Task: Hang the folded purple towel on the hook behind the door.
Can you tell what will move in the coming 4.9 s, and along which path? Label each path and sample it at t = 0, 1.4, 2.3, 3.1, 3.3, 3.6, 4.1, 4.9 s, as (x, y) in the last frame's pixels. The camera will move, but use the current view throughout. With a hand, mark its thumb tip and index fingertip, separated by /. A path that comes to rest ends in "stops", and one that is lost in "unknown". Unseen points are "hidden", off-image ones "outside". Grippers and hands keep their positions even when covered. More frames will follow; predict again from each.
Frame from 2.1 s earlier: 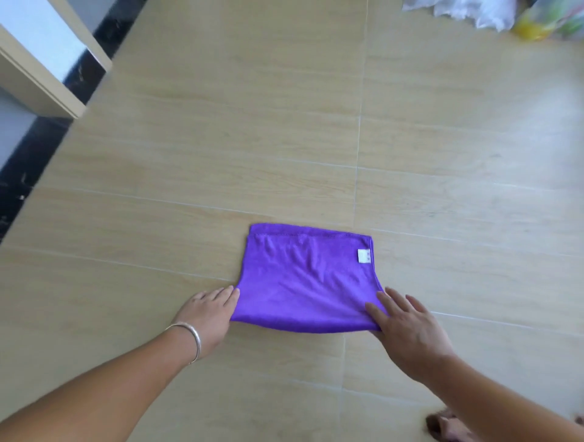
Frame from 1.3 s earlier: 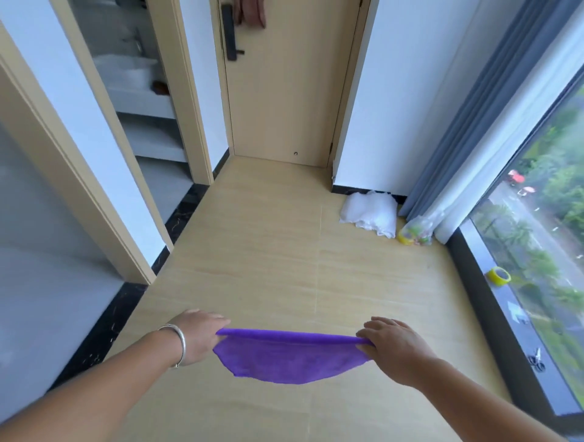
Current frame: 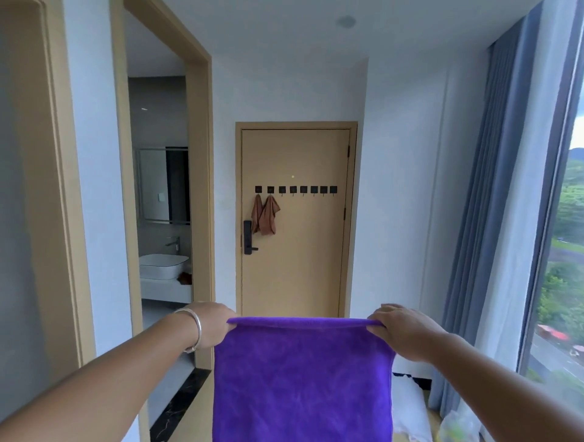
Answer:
purple towel: (303, 387) (275, 232) (293, 219) (271, 211) (270, 210) (274, 206) (278, 197) (275, 195)
left hand: (237, 318)/(225, 334) (252, 235)/(247, 241) (268, 224)/(264, 228) (258, 214)/(256, 217) (258, 213)/(256, 216) (263, 209)/(260, 211) (264, 200)/(268, 200) (272, 199)/(274, 194)
right hand: (367, 319)/(366, 325) (312, 232)/(314, 238) (312, 219)/(313, 221) (295, 212)/(296, 215) (293, 212)/(294, 214) (293, 208)/(294, 210) (297, 198)/(293, 198) (288, 198)/(288, 196)

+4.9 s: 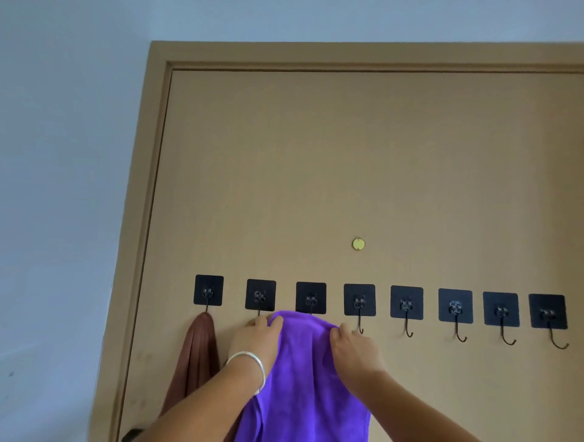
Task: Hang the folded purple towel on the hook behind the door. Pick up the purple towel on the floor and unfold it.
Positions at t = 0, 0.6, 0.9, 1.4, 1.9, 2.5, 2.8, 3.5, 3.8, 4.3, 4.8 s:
purple towel: (306, 387) (352, 422) (352, 422) (352, 422) hidden hidden hidden hidden hidden hidden hidden
left hand: (265, 342)/(274, 315) (280, 381)/(283, 371) (355, 360)/(360, 356) (544, 425)/(544, 388) outside unknown
right hand: (342, 341)/(337, 329) (359, 427)/(344, 401) (445, 408)/(424, 386) outside unknown

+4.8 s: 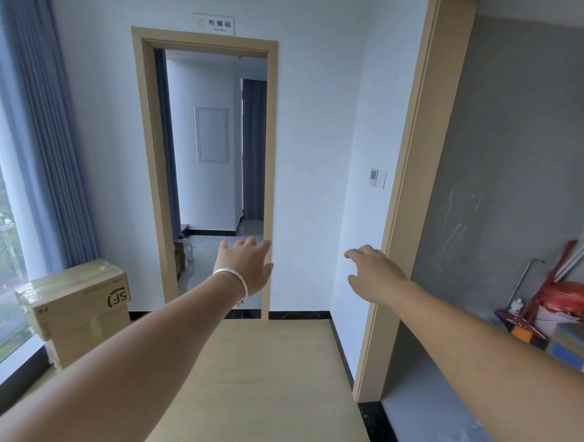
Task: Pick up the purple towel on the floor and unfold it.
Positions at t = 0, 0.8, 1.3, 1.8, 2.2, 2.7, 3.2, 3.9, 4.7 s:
left hand: (271, 262)/(267, 244) (296, 217)/(293, 208) (291, 200)/(288, 191) (287, 198)/(285, 185) (281, 192)/(276, 181) (248, 201)/(242, 192) (180, 220)/(170, 213) (147, 266)/(133, 270) (137, 321)/(127, 332)
right hand: (356, 271)/(347, 249) (347, 223)/(342, 212) (327, 205)/(324, 196) (315, 202)/(313, 194) (304, 198)/(302, 190) (272, 202)/(267, 196) (206, 216)/(199, 212) (154, 253)/(143, 256) (138, 297)/(128, 304)

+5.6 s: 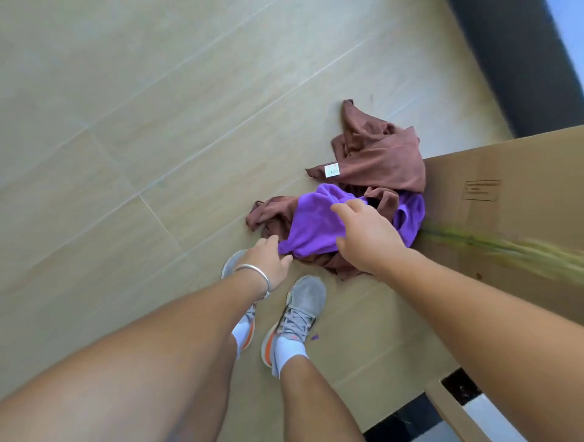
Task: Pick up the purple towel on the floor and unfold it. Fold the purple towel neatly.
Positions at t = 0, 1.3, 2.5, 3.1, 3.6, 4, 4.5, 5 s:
purple towel: (318, 221) (272, 139) (69, 145) (69, 145) (69, 148) (40, 166) outside outside
left hand: (288, 255)/(274, 241) (73, 24)/(99, 41) outside outside outside/(6, 176) outside/(8, 248) outside outside
right hand: (342, 234)/(334, 204) (228, 27)/outside (13, 263)/outside (47, 286)/(39, 241) (107, 243)/(87, 222) (98, 223)/(101, 225) (87, 335)/(101, 346) unknown

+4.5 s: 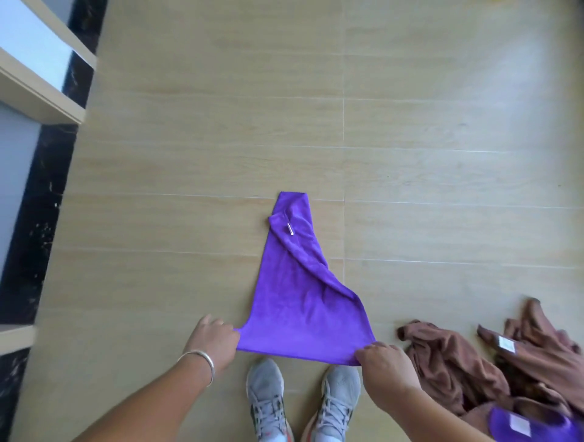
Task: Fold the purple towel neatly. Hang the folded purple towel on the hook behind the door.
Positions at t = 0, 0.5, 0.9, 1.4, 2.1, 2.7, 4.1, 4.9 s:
purple towel: (301, 292) (302, 178) outside (309, 190) (307, 253) (309, 241) (310, 208) (301, 261)
left hand: (223, 338)/(228, 336) (182, 106)/(210, 99) outside (196, 257)/(227, 236) (244, 264)/(249, 262) (290, 233)/(292, 214) (273, 231)/(284, 220) (162, 221)/(184, 229)
right hand: (376, 374)/(374, 388) (450, 109)/(420, 117) outside (432, 257)/(401, 249) (371, 277)/(360, 273) (333, 243)/(331, 226) (338, 245)/(330, 232) (435, 232)/(410, 219)

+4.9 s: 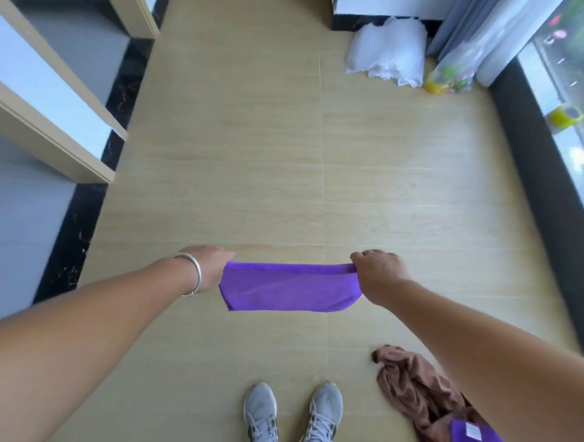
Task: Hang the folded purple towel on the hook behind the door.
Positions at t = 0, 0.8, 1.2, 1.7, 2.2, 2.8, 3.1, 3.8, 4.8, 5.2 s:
purple towel: (290, 287) hidden hidden hidden hidden hidden hidden outside outside outside

